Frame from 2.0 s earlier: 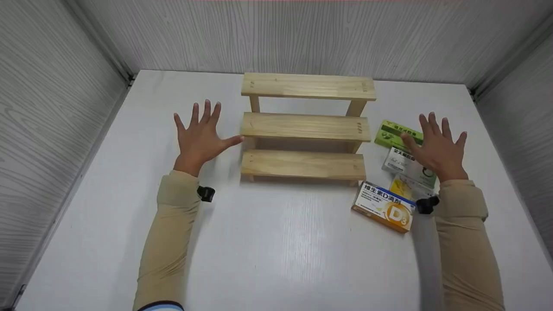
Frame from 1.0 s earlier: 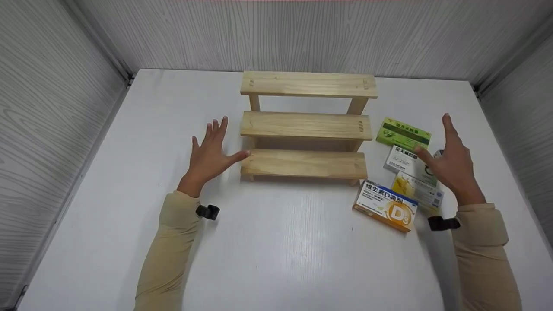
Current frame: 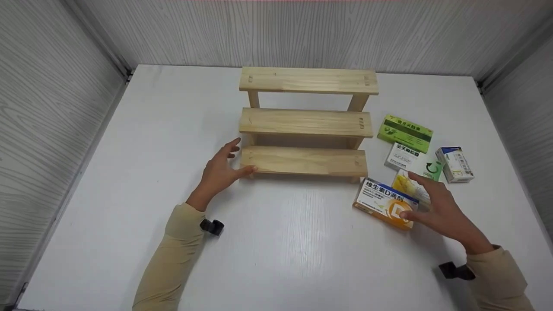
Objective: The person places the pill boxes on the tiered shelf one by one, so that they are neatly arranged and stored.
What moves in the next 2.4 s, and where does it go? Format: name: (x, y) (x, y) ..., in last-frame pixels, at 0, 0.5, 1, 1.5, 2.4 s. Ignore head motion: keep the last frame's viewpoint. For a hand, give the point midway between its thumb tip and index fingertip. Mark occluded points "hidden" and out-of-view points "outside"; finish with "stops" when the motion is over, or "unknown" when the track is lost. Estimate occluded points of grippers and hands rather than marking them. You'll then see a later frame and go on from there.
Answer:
white and orange vitamin D3 box: (385, 203) (385, 203) (385, 205) (399, 197) (384, 138)
right hand: (399, 189) (396, 206) (396, 207) (411, 195) (399, 139)

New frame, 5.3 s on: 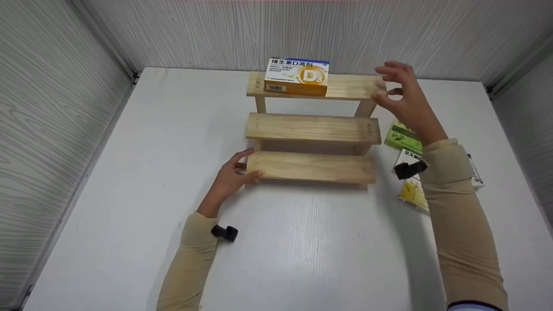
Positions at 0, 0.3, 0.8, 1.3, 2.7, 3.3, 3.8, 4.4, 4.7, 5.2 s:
white box with green ring logo: (411, 161) (411, 161) (411, 161) (411, 161) (424, 169) (433, 165) (446, 145) (426, 102) (407, 86) (378, 86)
right hand: (367, 78) (390, 99) (432, 143) (439, 167) (434, 172) (444, 170) (459, 152) (440, 110) (420, 92) (391, 87)

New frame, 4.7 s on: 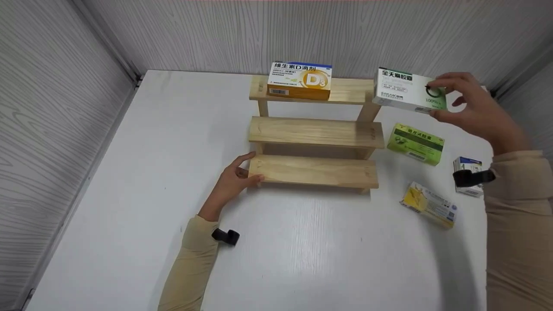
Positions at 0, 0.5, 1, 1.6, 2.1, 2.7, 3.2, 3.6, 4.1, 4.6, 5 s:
white box with green ring logo: (410, 91) (382, 91) (365, 88) stops
right hand: (424, 97) (395, 92) (377, 89) (375, 90) (382, 89) (411, 107) (428, 124) (428, 136) (422, 147) (420, 152) (418, 153)

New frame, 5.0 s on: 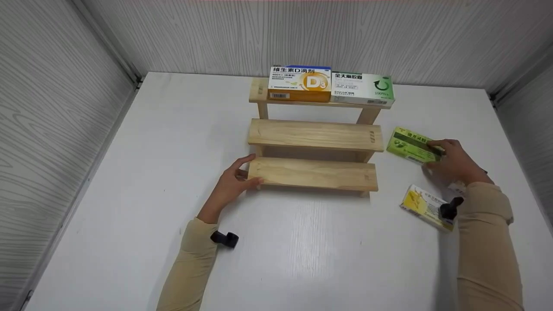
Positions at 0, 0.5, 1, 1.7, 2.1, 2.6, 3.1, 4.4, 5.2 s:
lime green pill box: (415, 147) (416, 148) (427, 149) (410, 149) (375, 151) (322, 149) (300, 136) (284, 133) (284, 133)
right hand: (419, 148) (423, 150) (437, 154) (421, 153) (388, 153) (335, 149) (311, 137) (305, 130) (387, 152)

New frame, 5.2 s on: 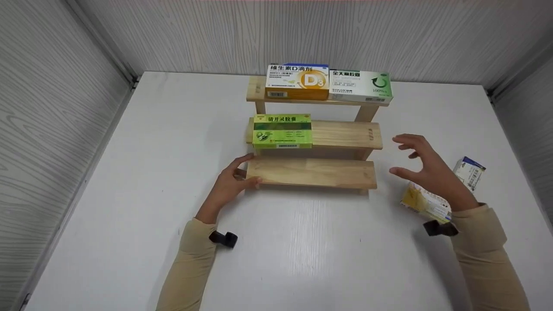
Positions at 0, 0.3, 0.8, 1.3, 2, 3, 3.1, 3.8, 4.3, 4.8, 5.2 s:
yellow and white pill box: (427, 205) (427, 205) (427, 205) (428, 204) (432, 195) (374, 147) (368, 145) (350, 137) (348, 134) stops
right hand: (386, 150) (408, 170) (435, 194) (434, 206) (439, 195) (382, 147) (376, 144) (357, 137) (355, 134) (377, 131) (413, 138)

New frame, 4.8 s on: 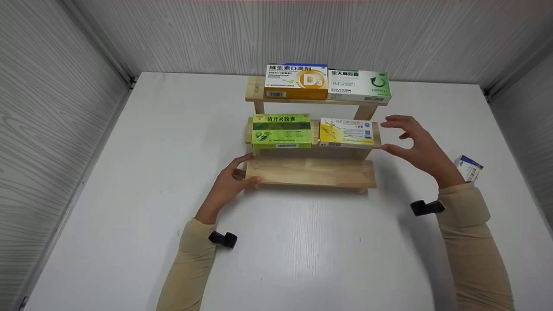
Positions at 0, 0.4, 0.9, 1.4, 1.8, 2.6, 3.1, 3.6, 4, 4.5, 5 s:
small white and blue pill box: (468, 170) (468, 170) (468, 170) (465, 176) (464, 176) (455, 177) (444, 169) (418, 167) (376, 171) (328, 171) (296, 167)
right hand: (376, 131) (412, 137) (450, 152) (465, 165) (455, 166) (453, 173) (446, 166) (418, 165) (378, 169) (331, 170) (299, 168)

